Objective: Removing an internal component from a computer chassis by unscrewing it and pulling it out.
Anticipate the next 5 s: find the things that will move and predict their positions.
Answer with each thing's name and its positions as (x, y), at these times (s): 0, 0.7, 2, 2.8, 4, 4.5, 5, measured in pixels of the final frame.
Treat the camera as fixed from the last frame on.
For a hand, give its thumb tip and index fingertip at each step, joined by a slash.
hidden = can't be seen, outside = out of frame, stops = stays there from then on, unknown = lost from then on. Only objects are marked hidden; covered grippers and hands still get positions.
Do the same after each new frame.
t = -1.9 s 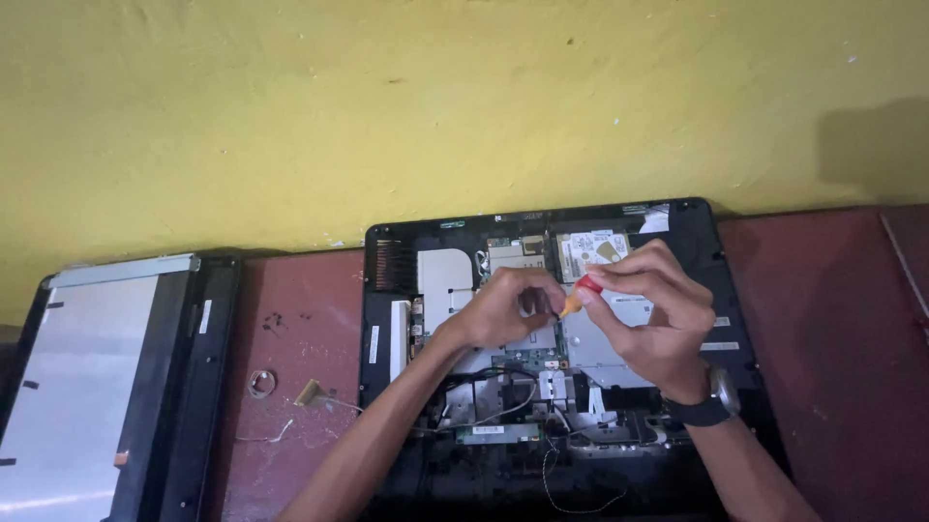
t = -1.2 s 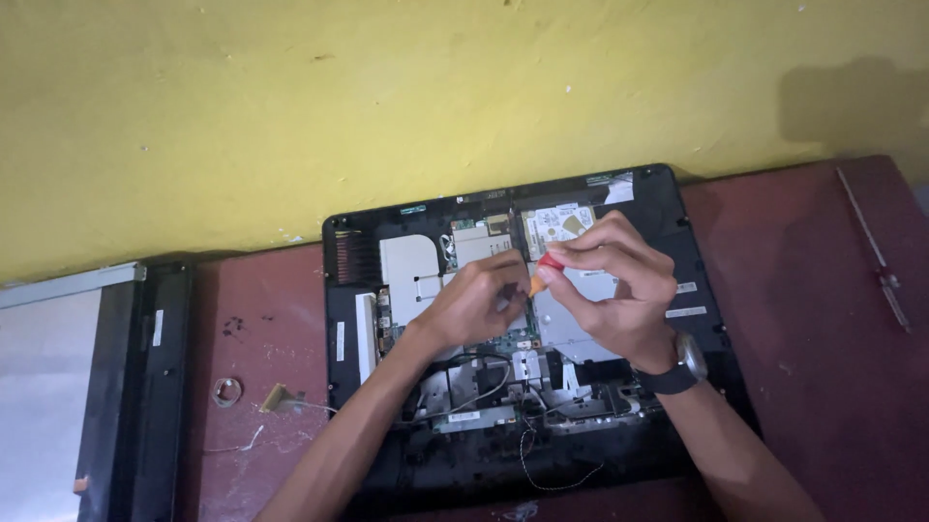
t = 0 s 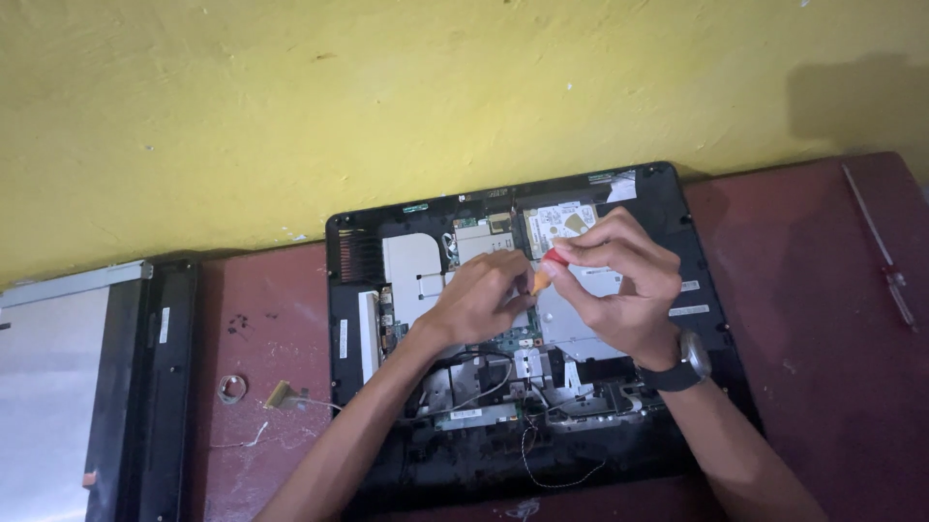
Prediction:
left hand: (526, 300)/(527, 294) (521, 301)/(531, 290) (536, 298)/(554, 292) stops

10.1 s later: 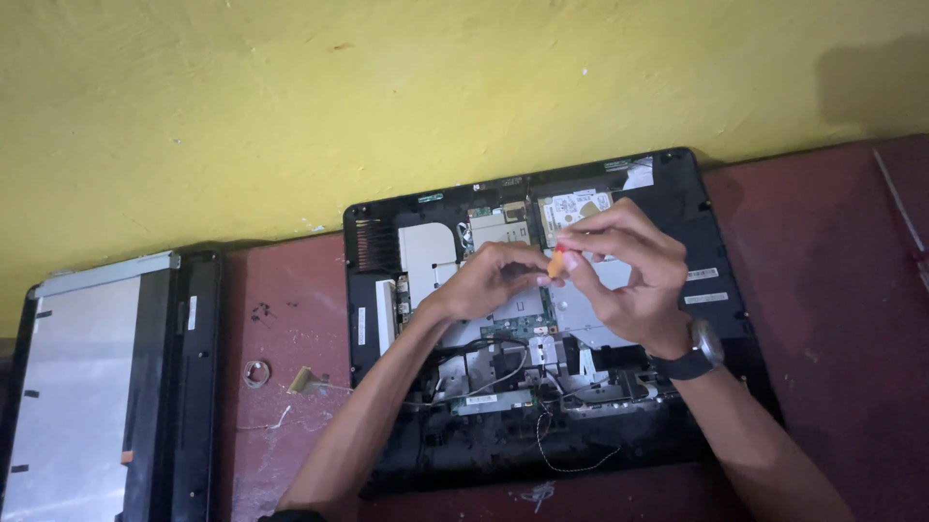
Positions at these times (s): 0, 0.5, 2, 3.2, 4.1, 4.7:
left hand: (551, 283)/(567, 281) (552, 284)/(566, 281) (553, 284)/(566, 278) (541, 288)/(552, 283) stops

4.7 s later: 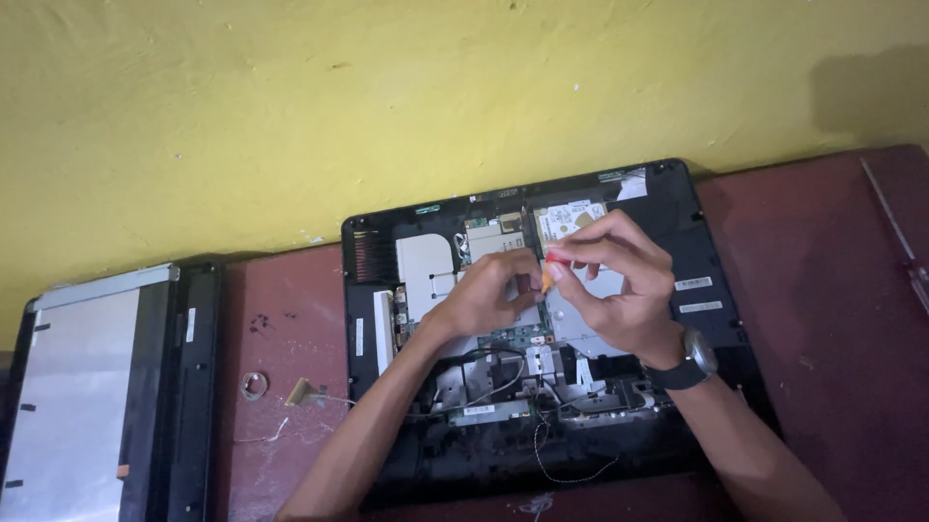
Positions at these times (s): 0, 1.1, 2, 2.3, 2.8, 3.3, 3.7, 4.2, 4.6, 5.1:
left hand: (537, 299)/(543, 293) (545, 290)/(556, 285) (537, 278)/(539, 258) (538, 280)/(535, 265) (538, 280)/(535, 272) (534, 284)/(536, 270) (535, 286)/(536, 274) (536, 287)/(537, 273) (540, 289)/(536, 276) (544, 287)/(536, 276)

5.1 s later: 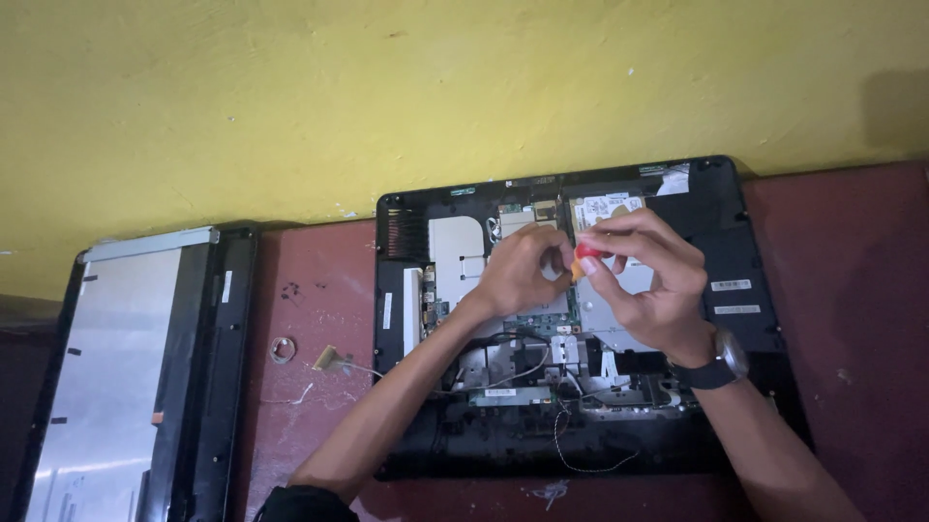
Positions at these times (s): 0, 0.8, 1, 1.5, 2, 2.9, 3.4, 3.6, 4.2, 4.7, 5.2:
right hand: (582, 261)/(580, 238) (588, 250)/(586, 227) (586, 255)/(586, 231) (590, 250)/(591, 224) (585, 249)/(587, 228) (590, 252)/(589, 237) (584, 254)/(588, 236) (582, 258)/(587, 236) (582, 252)/(591, 229) (594, 250)/(598, 222) (584, 259)/(591, 239)

